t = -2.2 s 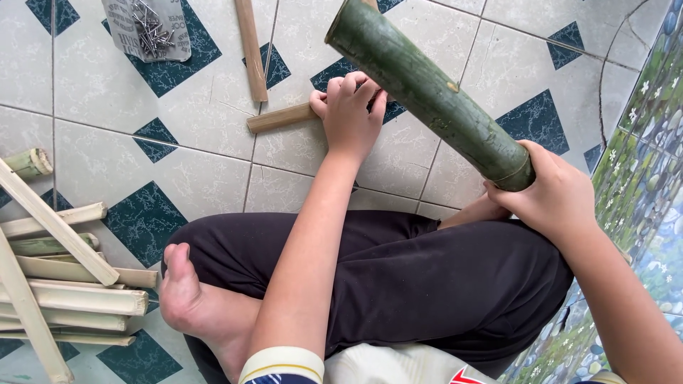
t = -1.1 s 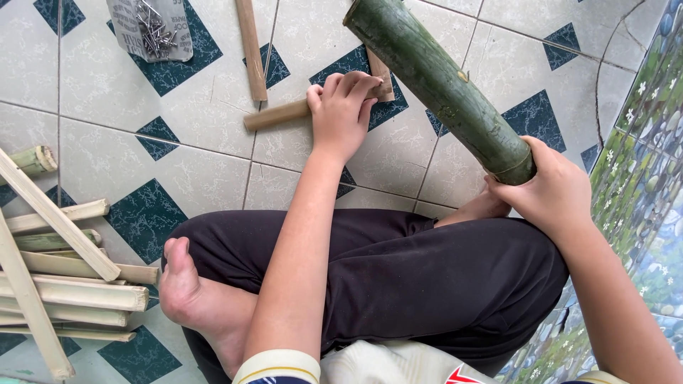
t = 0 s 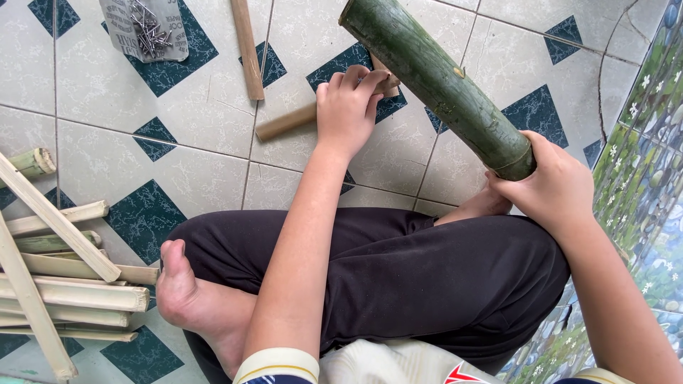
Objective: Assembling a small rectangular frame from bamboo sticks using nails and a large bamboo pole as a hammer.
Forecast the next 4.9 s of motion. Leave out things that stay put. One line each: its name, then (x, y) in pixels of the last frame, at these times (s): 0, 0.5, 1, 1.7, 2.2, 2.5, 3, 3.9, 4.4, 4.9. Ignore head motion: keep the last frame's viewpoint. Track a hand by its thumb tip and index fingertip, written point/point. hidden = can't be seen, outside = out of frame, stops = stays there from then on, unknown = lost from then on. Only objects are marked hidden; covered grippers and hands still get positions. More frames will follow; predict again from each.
large green bamboo pole: (480, 126) (482, 126) (480, 126) (473, 132) (474, 131) (472, 130) (475, 126) (491, 109) (514, 95) (520, 89)
brown bamboo stick with a nail at one end: (323, 109) (326, 109) (328, 111) (326, 121) (328, 123) (329, 124) (329, 121) (348, 111) (396, 118) (397, 111)
thick tan bamboo stick with a node: (377, 60) (377, 60) (377, 60) (377, 60) (377, 60) (377, 60) (377, 60) (329, 32) (327, 47) (333, 36)
left hand: (370, 94)/(383, 76) (386, 90)/(391, 81) (390, 86)/(387, 87) (383, 90)/(384, 97) (389, 87)/(391, 92) (386, 90)/(389, 93) (387, 86)/(391, 94) (404, 62)/(404, 63) (397, 58)/(398, 46) (372, 42)/(378, 16)
right hand: (494, 177)/(516, 139) (495, 178)/(514, 139) (493, 176)/(516, 137) (490, 178)/(507, 139) (489, 181)/(507, 145) (487, 184)/(504, 149) (487, 183)/(510, 148) (492, 171)/(524, 131) (506, 151)/(540, 119) (495, 130)/(545, 128)

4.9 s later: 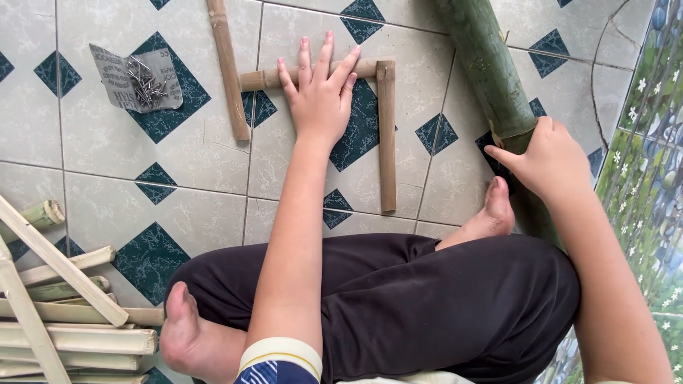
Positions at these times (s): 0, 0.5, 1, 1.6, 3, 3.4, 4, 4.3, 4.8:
brown bamboo stick with a nail at one end: (386, 137) (386, 118) (395, 122) (385, 108) (389, 121) stops
slim brown bamboo stick: (228, 68) (228, 68) (215, 52) (328, 175) (333, 186) (336, 192) stops
left hand: (355, 75)/(359, 50) (279, 100)/(249, 60) (237, 134)/(207, 113) (286, 191)/(301, 179) (312, 200)/(338, 182) (315, 205)/(341, 190) stops
right hand: (487, 148)/(537, 142) (351, 148)/(377, 158) (384, 114)/(401, 104) (381, 102)/(393, 107) (377, 117)/(398, 103) stops

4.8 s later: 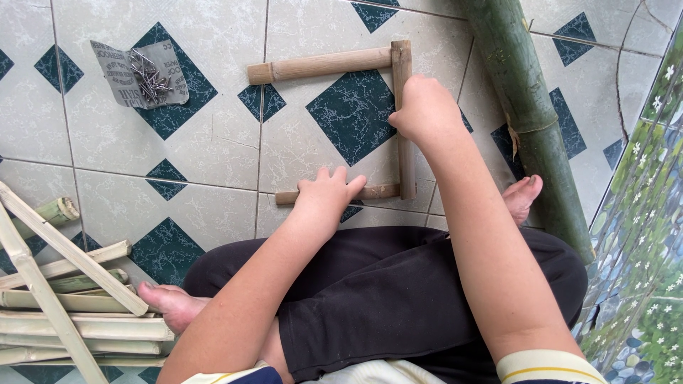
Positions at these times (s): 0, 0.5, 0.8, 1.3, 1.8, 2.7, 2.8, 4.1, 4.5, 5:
large green bamboo pole: (525, 102) (525, 102) (525, 102) (507, 82) (507, 73) (453, 74) (456, 77) (476, 77) (479, 74) (481, 73)
left hand: (327, 204)/(353, 188) (362, 128)/(347, 114) (413, 97)/(354, 59) (402, 65)/(388, 47) (400, 55)/(395, 47) (393, 59)/(394, 60) (396, 58)/(395, 57) (397, 60)/(401, 43) (386, 62)/(372, 30) (363, 80)/(375, 47)
right hand: (391, 116)/(415, 100) (425, 85)/(467, 79) (500, 126)/(560, 84) (493, 111)/(534, 81) (498, 113)/(533, 75) (454, 113)/(481, 57) (454, 110)/(482, 55) (467, 117)/(497, 57) stops

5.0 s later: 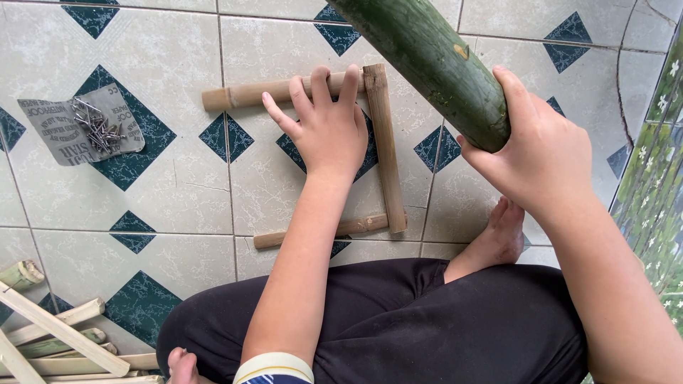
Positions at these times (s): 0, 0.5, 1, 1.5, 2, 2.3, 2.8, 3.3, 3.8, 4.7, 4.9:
large green bamboo pole: (475, 107) (473, 107) (473, 118) (460, 121) (470, 118) (467, 122) (469, 127) (457, 129) (467, 121) (468, 115) (463, 114)
thick tan bamboo stick with a node: (290, 91) (291, 103) stops
left hand: (341, 107)/(350, 73) (344, 109)/(354, 71) (387, 90)/(360, 57) (376, 92)/(349, 68) (388, 87)/(353, 48) (379, 90)/(353, 64) (378, 91)/(351, 59) (373, 96)/(355, 64) (387, 85)/(350, 44) (385, 87)/(349, 44) (386, 85)/(346, 51)
right hand: (467, 144)/(496, 75) (464, 143)/(495, 76) (465, 153)/(490, 84) (457, 155)/(477, 86) (462, 150)/(487, 82) (465, 157)/(484, 85) (461, 156)/(483, 86) (461, 157)/(470, 94) (458, 164)/(485, 95) (464, 159)/(492, 93) (465, 154)/(481, 96)

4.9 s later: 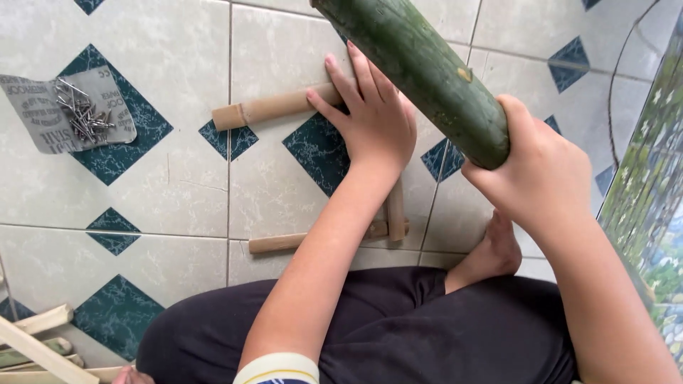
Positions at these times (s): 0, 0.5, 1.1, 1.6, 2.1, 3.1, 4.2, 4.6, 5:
large green bamboo pole: (475, 126) (472, 126) (503, 145) (506, 141) (478, 123) (464, 123) (446, 127) (455, 127) (465, 122)
left hand: (396, 91)/(360, 53) (391, 89)/(363, 51) (397, 94)/(368, 47) (397, 91)/(368, 46) (398, 100)/(356, 50) (400, 100)/(342, 52) (416, 95)/(346, 57) (390, 115)/(339, 64) (398, 91)/(337, 58)
right hand: (475, 166)/(493, 109) (463, 163)/(486, 103) (508, 186)/(465, 146) (524, 191)/(470, 168) (447, 161)/(482, 95) (449, 152)/(486, 95) (444, 146)/(465, 96) (450, 145)/(472, 93) (461, 141)/(483, 86)

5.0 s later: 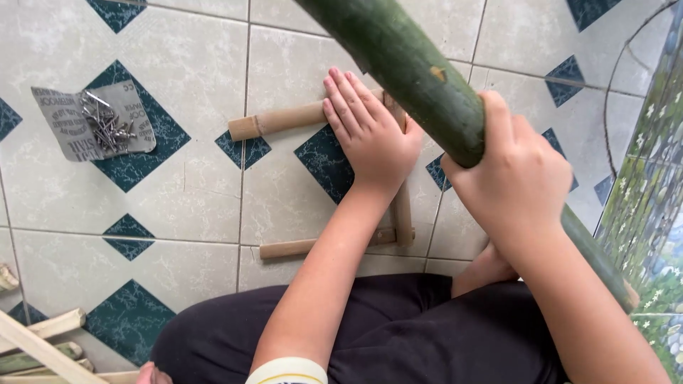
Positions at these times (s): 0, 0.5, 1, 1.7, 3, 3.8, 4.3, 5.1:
large green bamboo pole: (467, 132) (447, 134) (461, 132) (501, 108) (568, 88) (568, 88) (666, 25) (650, 56)
brown bamboo stick with a nail at one end: (400, 171) (401, 174) (398, 172) (399, 169) (400, 171) (405, 171) (399, 170) (416, 175)
thick tan bamboo stick with a node: (312, 113) (312, 115) (310, 115) (313, 114) (321, 117) (325, 118) stops
left hand: (404, 104)/(347, 74) (421, 112)/(352, 79) (404, 110)/(342, 83) (411, 119)/(348, 76) (407, 98)/(413, 93) (414, 94)/(413, 94) (411, 92)/(416, 88) (409, 93)/(417, 87)
right hand: (463, 149)/(483, 99) (450, 148)/(462, 104) (462, 138)/(478, 99) (495, 135)/(523, 84) (386, 159)/(409, 123) (391, 161)/(411, 123) (634, 26)/outside (539, 84)/(616, 24)

